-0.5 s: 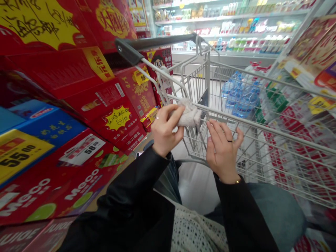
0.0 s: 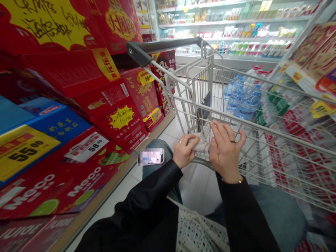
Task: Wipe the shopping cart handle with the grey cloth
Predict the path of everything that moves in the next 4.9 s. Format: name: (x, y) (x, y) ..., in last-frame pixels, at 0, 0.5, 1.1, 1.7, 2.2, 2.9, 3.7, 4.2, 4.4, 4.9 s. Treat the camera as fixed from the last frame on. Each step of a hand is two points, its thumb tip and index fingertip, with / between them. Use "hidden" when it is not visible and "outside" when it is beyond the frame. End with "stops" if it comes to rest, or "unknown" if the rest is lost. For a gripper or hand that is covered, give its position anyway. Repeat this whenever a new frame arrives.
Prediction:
grey cloth: (200, 143) (202, 149) (203, 158) (203, 158) (202, 152) (203, 157) (202, 153) (202, 156) (198, 148) (195, 142)
left hand: (191, 149)/(200, 140) (192, 153)/(201, 145) (194, 159)/(202, 152) (194, 160)/(202, 152) (192, 156)/(200, 146) (194, 160)/(201, 151) (193, 157)/(200, 148) (193, 158)/(200, 149) (190, 153)/(196, 143) (187, 147)/(192, 137)

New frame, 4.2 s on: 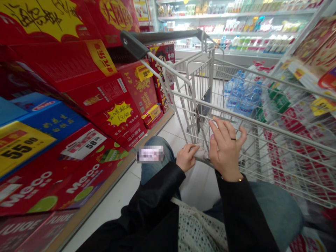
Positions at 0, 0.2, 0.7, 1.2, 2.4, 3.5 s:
grey cloth: (201, 153) (197, 145) (194, 139) (192, 134) (174, 125) (177, 121)
left hand: (192, 156)/(199, 147) (189, 150)/(195, 140) (186, 144)/(191, 135) (184, 139)/(188, 130) (180, 129)/(177, 121) (184, 124)/(178, 116)
right hand: (212, 137)/(209, 122) (213, 138)/(209, 122) (213, 137)/(209, 121) (213, 137)/(210, 122) (257, 156)/(280, 148) (254, 146)/(278, 134)

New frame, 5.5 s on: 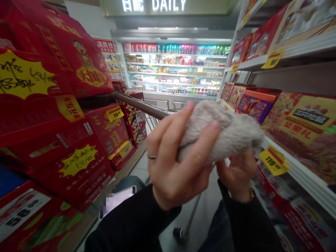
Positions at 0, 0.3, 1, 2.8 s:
grey cloth: (220, 132) (209, 121) (224, 126) (279, 131)
metal wire shopping cart: (184, 137) (194, 145) (186, 141) (189, 138)
left hand: (203, 153)/(218, 132) (191, 137)/(203, 113) (205, 147)/(222, 124) (262, 154)/(285, 134)
right hand: (215, 151)/(232, 129) (222, 146)/(231, 140) (251, 145)/(258, 149) outside/(295, 142)

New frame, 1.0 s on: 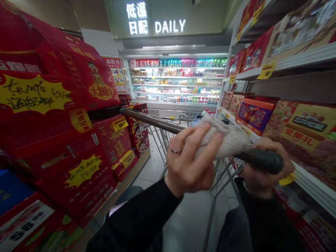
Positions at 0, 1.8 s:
grey cloth: (222, 137) (270, 141)
left hand: (206, 156)/(220, 135) (258, 162)/(275, 143)
right hand: (249, 154)/(256, 157) outside/(289, 150)

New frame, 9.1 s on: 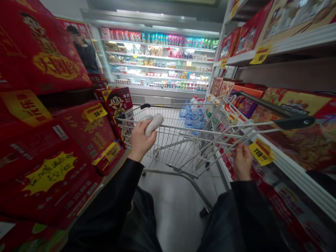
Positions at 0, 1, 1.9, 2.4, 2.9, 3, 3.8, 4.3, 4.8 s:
grey cloth: (154, 125) (152, 136) (163, 142) (189, 146) (234, 142) (227, 141) (206, 138) (210, 138) (202, 137)
left hand: (153, 131)/(153, 121) (153, 143)/(152, 132) (166, 150)/(162, 138) (188, 155)/(186, 137) (234, 151)/(238, 141) (219, 150)/(227, 140) (197, 146)/(208, 136) (205, 148)/(214, 138) (199, 149)/(203, 137)
right hand: (239, 144)/(233, 144) (200, 139)/(202, 139) (209, 134)/(208, 132) (219, 154)/(240, 148) (223, 157)/(238, 149) (223, 156)/(239, 148) (227, 152)/(226, 138) (223, 148)/(219, 138) (209, 148)/(205, 139)

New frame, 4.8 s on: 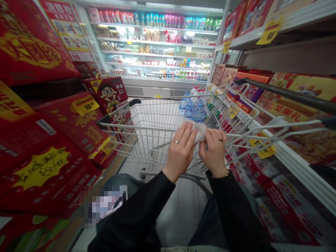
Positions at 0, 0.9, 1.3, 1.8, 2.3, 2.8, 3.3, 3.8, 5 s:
grey cloth: (196, 131) (186, 138) (186, 143) (134, 141) (162, 144) (143, 143) (118, 142) (116, 140) (143, 139)
metal wire shopping cart: (173, 137) (179, 144) (183, 147) (184, 146) (183, 146) (183, 146) (183, 147) (185, 146) (186, 147)
left hand: (193, 143)/(198, 130) (178, 151)/(187, 137) (180, 156)/(187, 140) (136, 151)/(136, 138) (155, 156)/(160, 141) (142, 154)/(143, 140) (120, 149)/(117, 137) (118, 147)/(113, 136) (145, 148)/(143, 135)
right hand: (204, 142)/(200, 132) (225, 148)/(216, 141) (226, 149)/(221, 145) (229, 152)/(223, 146) (232, 154)/(226, 146) (230, 154)/(225, 147) (229, 155)/(224, 147) (241, 154)/(239, 146) (244, 154)/(241, 146)

